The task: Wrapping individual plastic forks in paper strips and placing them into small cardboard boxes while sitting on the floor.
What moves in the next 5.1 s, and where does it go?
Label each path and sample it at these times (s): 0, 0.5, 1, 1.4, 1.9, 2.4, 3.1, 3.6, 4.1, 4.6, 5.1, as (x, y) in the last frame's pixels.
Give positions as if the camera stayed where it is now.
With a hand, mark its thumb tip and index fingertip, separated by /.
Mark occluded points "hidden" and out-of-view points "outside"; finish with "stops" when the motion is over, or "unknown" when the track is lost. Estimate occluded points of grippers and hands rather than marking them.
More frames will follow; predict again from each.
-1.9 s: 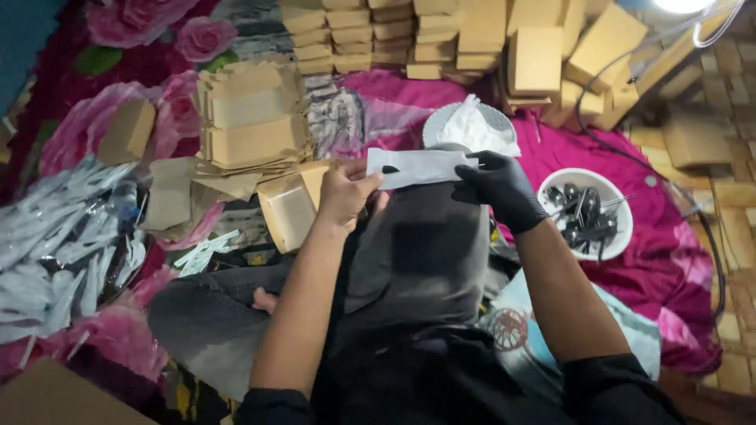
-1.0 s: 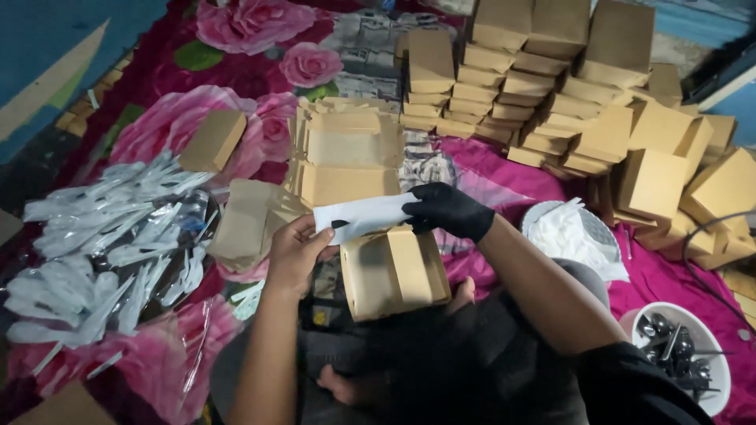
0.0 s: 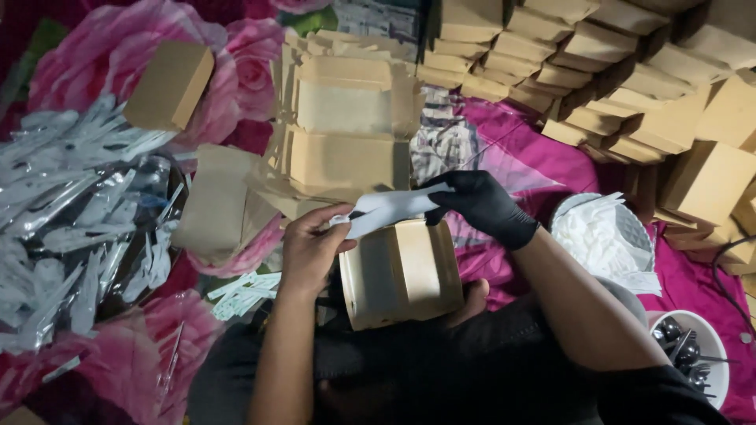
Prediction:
black plastic utensil in white paper: (390, 208) (396, 218) (398, 222) (396, 219) (400, 217) (401, 214) (391, 211) stops
left hand: (350, 224)/(349, 206) (354, 229)/(358, 216) (350, 220)/(363, 219) (360, 233)/(363, 219) (343, 220)/(353, 217) (343, 218)/(353, 221) (349, 217)/(349, 217) (349, 225)/(344, 221) (350, 226)/(341, 227) (351, 225)/(331, 234) (359, 225)/(342, 214)
right hand: (433, 200)/(428, 186) (435, 214)/(426, 198) (436, 215)/(427, 205) (446, 209)/(437, 200) (438, 216)/(429, 215) (428, 217)/(428, 208) (434, 211)/(429, 193) (428, 215)/(424, 212) (423, 218)/(435, 218) (422, 215)/(442, 211) (418, 214)/(425, 179)

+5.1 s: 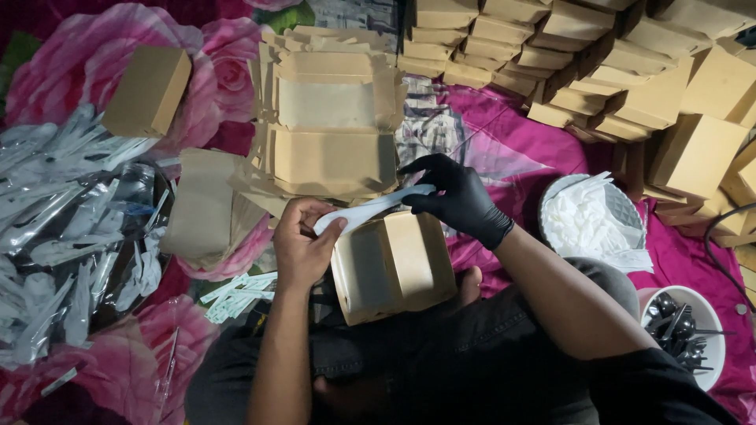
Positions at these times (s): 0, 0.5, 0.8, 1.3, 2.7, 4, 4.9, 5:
right hand: (402, 204)/(406, 169) (405, 203)/(406, 142) (404, 204)/(403, 182) (405, 202)/(402, 191) (410, 192)/(403, 181) (417, 194)/(421, 178) (412, 181)/(412, 175) (414, 179)/(412, 174)

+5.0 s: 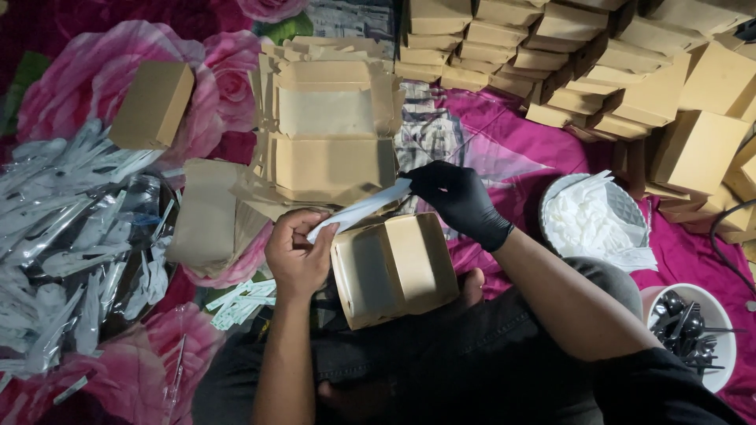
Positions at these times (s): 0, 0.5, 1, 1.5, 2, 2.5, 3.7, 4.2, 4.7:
right hand: (411, 183)/(409, 178) (405, 198)/(404, 189) (405, 203)/(406, 192) (405, 204)/(407, 197) (406, 204)/(408, 199) (406, 202)/(406, 201) stops

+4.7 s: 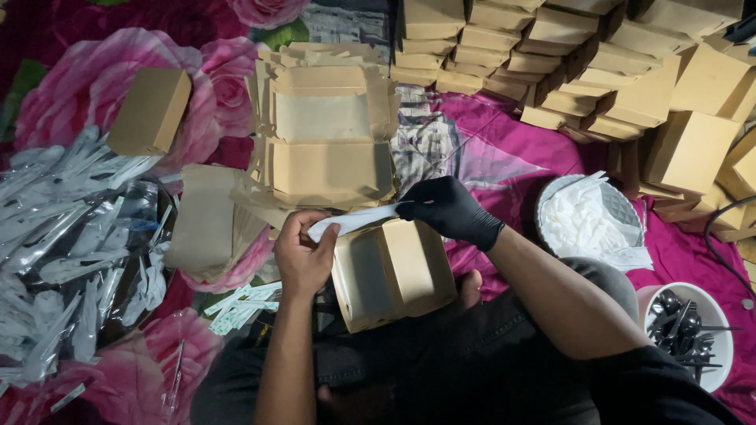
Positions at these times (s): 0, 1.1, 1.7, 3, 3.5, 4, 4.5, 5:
black plastic utensil in white paper: (358, 218) (359, 212) (360, 208) (360, 210) (361, 211) (363, 209) (363, 211) (369, 199)
left hand: (334, 227)/(323, 219) (333, 225)/(309, 203) (330, 225)/(309, 205) (332, 224)/(308, 205) (333, 224)/(310, 205) (336, 224)/(312, 204) (334, 224)/(311, 205) (283, 223)/(257, 209)
right hand: (398, 208)/(401, 208) (403, 204)/(402, 205) (403, 200)/(405, 202) (404, 203)/(404, 204) (404, 204)/(403, 206) (404, 203)/(406, 204) (403, 206)/(406, 206) (411, 196)/(415, 199)

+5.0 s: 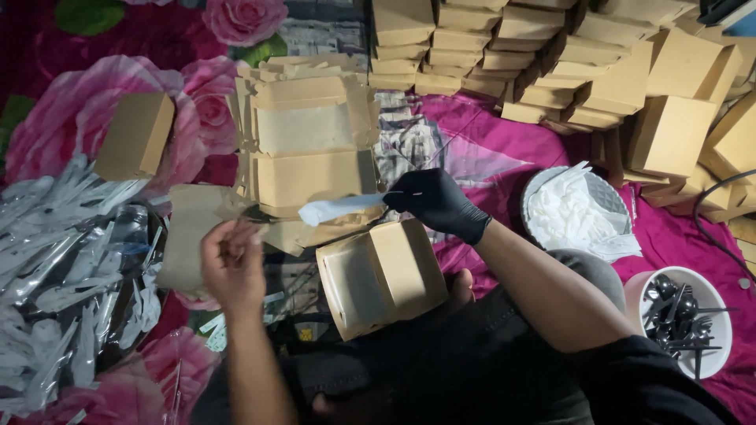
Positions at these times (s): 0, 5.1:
black plastic utensil in white paper: (346, 205) (400, 131)
left hand: (263, 236)/(237, 223) outside
right hand: (387, 199)/(391, 202) (455, 144)/(453, 149)

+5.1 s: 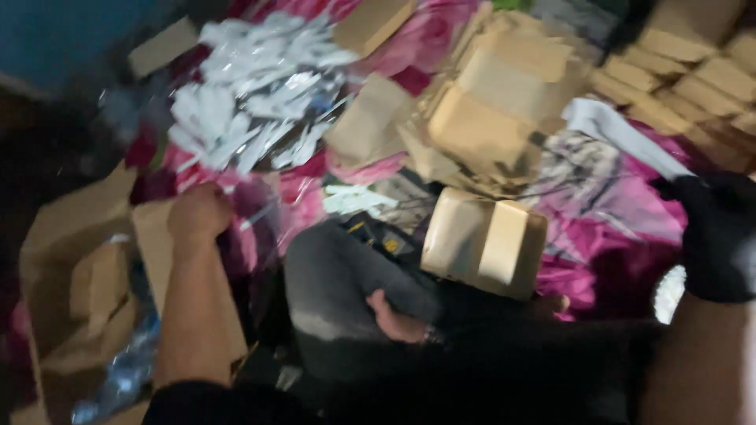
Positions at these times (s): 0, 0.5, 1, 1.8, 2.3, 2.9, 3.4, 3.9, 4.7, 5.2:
black plastic utensil in white paper: (628, 139) (639, 126) (503, 172) (511, 161) (514, 162) (536, 158) (519, 171) (513, 175) stops
clear plastic sleeve: (242, 210) (429, 111) (420, 124) (446, 119) (437, 117) (431, 115) (421, 121) (438, 125) (416, 122) (414, 122)
left hand: (227, 196)/(222, 196) (430, 97)/(426, 96) (417, 127)/(403, 120) (448, 126)/(432, 117) (445, 127)/(434, 113) (436, 125)/(424, 105) (431, 126)/(418, 112) (438, 129)/(423, 107) (428, 138)/(416, 116) (444, 132)/(436, 123)
right hand: (679, 182)/(673, 186) (670, 174)/(663, 178) (541, 190)/(545, 195) (553, 183)/(549, 194) (554, 185)/(550, 196) (576, 185)/(561, 192) (569, 193)/(555, 206) (561, 195)/(553, 206) (555, 195)/(546, 205) (559, 192)/(551, 199)

